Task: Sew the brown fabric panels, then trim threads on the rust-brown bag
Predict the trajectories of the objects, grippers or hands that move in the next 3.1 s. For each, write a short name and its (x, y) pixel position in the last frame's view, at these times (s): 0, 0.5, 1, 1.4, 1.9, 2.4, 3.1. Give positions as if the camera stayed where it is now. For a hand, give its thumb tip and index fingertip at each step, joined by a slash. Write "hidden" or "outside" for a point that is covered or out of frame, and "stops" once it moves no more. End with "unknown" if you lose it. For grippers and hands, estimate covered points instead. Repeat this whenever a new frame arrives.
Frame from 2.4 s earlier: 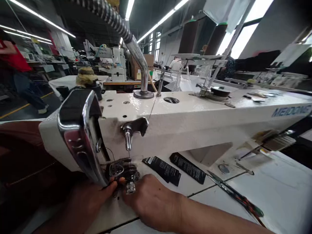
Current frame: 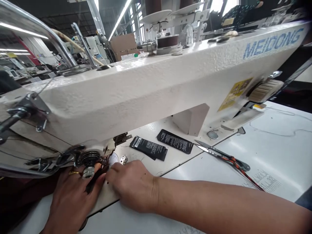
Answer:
small brown fabric piece: (97, 175) (100, 176) (102, 172) (106, 171) stops
left hand: (98, 177)/(101, 171) (97, 175)/(103, 179) (89, 181)/(104, 171) (95, 178)/(106, 171) (84, 179)/(102, 177) (91, 174)/(105, 170) (96, 174)/(107, 171)
right hand: (117, 186)/(108, 179) (115, 186)/(104, 180) (123, 183)/(113, 184) (120, 185)/(116, 184) (121, 185)/(115, 185) (122, 179)/(117, 185) (127, 176)/(116, 181)

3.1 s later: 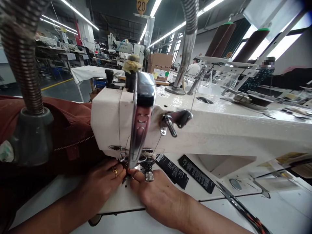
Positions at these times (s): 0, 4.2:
right hand: (149, 191)/(136, 191) (143, 184)/(135, 184)

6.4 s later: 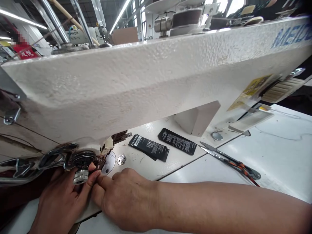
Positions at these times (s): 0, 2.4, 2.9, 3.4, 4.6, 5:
right hand: (106, 201)/(96, 188) (125, 177)/(112, 181) (121, 174)/(114, 182) (116, 178)/(110, 183) (123, 174)/(111, 179) (120, 173)/(109, 179)

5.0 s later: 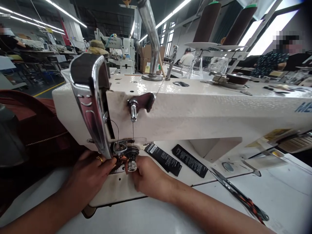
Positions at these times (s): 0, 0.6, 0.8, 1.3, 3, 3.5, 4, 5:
small brown fabric piece: (121, 164) (121, 165) (122, 164) (121, 164) (113, 169) (115, 170) (112, 169) (120, 170)
left hand: (106, 163)/(117, 161) (108, 164)/(117, 161) (109, 162)/(115, 165) (112, 164)/(115, 168) (113, 161)/(112, 161) (111, 164)/(112, 162) (115, 163)/(112, 167) (117, 168)/(120, 169)
right hand: (138, 174)/(130, 177) (128, 177)/(122, 168) (128, 176)/(121, 166) (131, 176)/(121, 170) (123, 196)/(114, 180) (132, 185)/(122, 178) (129, 195)/(119, 184) (132, 183)/(120, 177)

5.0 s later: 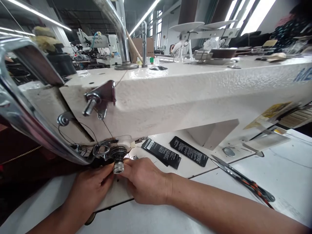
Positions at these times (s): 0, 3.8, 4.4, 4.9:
small brown fabric piece: (116, 171) hidden (115, 165) (115, 162)
right hand: (130, 182)/(117, 178) (142, 178)/(127, 184) (139, 177)/(125, 182) (138, 174)/(125, 179)

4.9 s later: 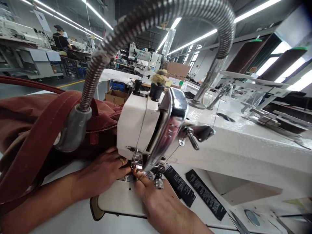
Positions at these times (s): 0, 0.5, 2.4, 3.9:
small brown fabric piece: (134, 170) (135, 175) (132, 177) (132, 176)

